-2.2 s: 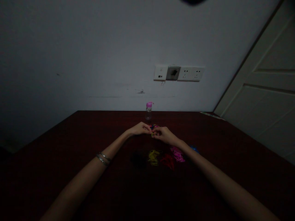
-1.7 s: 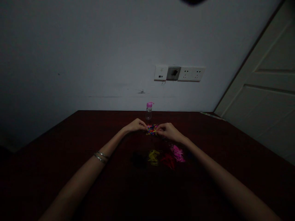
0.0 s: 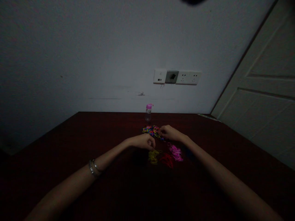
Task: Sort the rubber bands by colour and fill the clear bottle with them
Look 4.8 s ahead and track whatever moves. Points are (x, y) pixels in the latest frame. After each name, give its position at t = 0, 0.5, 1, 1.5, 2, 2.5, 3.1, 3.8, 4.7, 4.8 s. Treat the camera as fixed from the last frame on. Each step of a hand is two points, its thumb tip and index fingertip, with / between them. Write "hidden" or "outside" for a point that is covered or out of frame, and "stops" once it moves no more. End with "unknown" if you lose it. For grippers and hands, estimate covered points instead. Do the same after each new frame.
yellow rubber band: hidden hidden (163, 131) (164, 132) (158, 150) hidden hidden hidden hidden hidden
left hand: (152, 150)/(154, 150) (153, 132)/(155, 132) (154, 131)/(154, 131) (153, 128)/(153, 129) (153, 145)/(152, 146) (149, 145)/(149, 142) (135, 153)/(136, 153) (138, 151)/(138, 150) (160, 139)/(160, 139) (162, 138)/(163, 138)
right hand: (162, 134)/(160, 136) (164, 132)/(162, 134) (165, 133)/(165, 134) (165, 131)/(165, 132) (160, 149)/(157, 149) (168, 140)/(165, 140) (168, 142)/(166, 142) (179, 145)/(174, 144) (168, 137)/(166, 138) (168, 136)/(167, 137)

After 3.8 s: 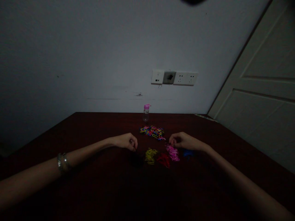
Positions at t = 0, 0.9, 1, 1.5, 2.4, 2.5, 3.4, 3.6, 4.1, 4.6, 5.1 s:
pink rubber band: hidden (163, 137) (164, 137) (171, 146) hidden hidden hidden hidden hidden hidden hidden
left hand: (135, 151)/(135, 150) (157, 139)/(158, 139) (160, 139)/(160, 138) (155, 140)/(157, 139) (154, 139)/(156, 141) (154, 139)/(156, 140) (128, 148)/(130, 147) (133, 136)/(135, 135) (140, 131)/(142, 132) (139, 131)/(140, 132) (139, 129)/(141, 130)
right hand: (176, 145)/(171, 144) (165, 138)/(163, 139) (165, 136)/(164, 137) (174, 146)/(172, 147) (162, 138)/(162, 139) (162, 138)/(162, 139) (147, 149)/(143, 150) (157, 136)/(154, 137) (166, 129)/(163, 129) (168, 129)/(164, 129) (165, 135)/(163, 136)

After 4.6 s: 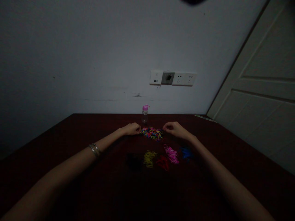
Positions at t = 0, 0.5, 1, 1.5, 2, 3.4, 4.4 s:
yellow rubber band: hidden hidden (162, 134) (163, 134) (159, 131) (154, 151) hidden
left hand: (138, 132)/(139, 133) (138, 131)/(139, 132) (150, 150)/(153, 151) (139, 132)/(142, 133) (153, 135)/(155, 131) (134, 144)/(136, 144) (139, 134)/(140, 134)
right hand: (167, 130)/(163, 130) (164, 137)/(162, 137) (165, 136)/(163, 138) (165, 134)/(164, 135) (162, 134)/(161, 134) (159, 151)/(155, 150) (168, 138)/(165, 137)

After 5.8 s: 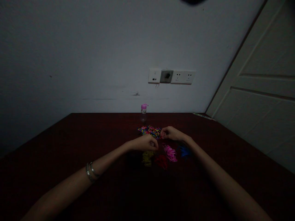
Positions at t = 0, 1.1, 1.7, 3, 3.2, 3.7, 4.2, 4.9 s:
left hand: (156, 150)/(157, 151) (134, 136)/(135, 137) (138, 134)/(138, 133) (126, 147)/(127, 147) (121, 156)/(124, 156) (133, 137)/(133, 138) (140, 136)/(140, 135) (141, 135)/(142, 134)
right hand: (165, 138)/(162, 138) (166, 156)/(161, 154) (166, 136)/(164, 135) (141, 152)/(139, 155) (138, 162)/(135, 162) (167, 135)/(164, 134) (160, 137)/(158, 136) (162, 136)/(160, 136)

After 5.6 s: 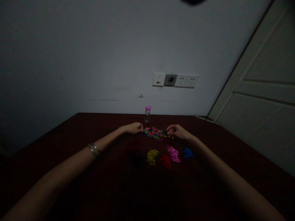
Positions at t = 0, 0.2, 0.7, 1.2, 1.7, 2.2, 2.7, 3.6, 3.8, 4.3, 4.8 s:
left hand: (141, 132)/(142, 133) (141, 131)/(142, 132) (134, 140)/(134, 140) (130, 147)/(130, 147) (141, 127)/(142, 127) (143, 128)/(144, 128) (137, 127)/(135, 127) (146, 135)/(146, 133) (146, 135)/(146, 134) (147, 134)/(147, 134) (146, 128)/(147, 128)
right hand: (167, 134)/(167, 132) (167, 134)/(166, 131) (158, 136)/(157, 132) (139, 160)/(136, 153) (153, 124)/(150, 124) (150, 125)/(149, 126) (146, 132)/(144, 134) (164, 135)/(160, 134) (165, 135)/(162, 134) (166, 133)/(162, 133) (166, 132)/(163, 132)

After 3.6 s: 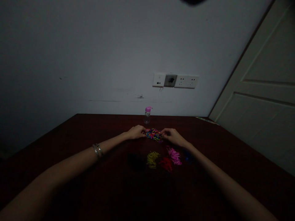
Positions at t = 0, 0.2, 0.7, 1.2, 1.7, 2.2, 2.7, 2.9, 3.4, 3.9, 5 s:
blue rubber band: hidden hidden hidden (148, 130) (151, 126) (160, 128) (164, 126) (165, 127) (186, 150) hidden hidden
left hand: (146, 136)/(146, 134) (146, 136)/(147, 135) (147, 135)/(147, 135) (146, 129)/(147, 130) (149, 127)/(150, 129) (159, 129)/(159, 132) (164, 128)/(163, 131) (165, 129)/(164, 131) (182, 147)/(184, 147) (160, 129)/(162, 128) (147, 129)/(148, 130)
right hand: (164, 136)/(160, 135) (166, 136)/(162, 136) (166, 135)/(162, 134) (167, 133)/(164, 133) (165, 133)/(163, 132) (158, 134)/(158, 130) (164, 136)/(163, 134) (166, 138)/(164, 135) (184, 127)/(182, 125) (179, 133)/(175, 132) (165, 138)/(164, 139)

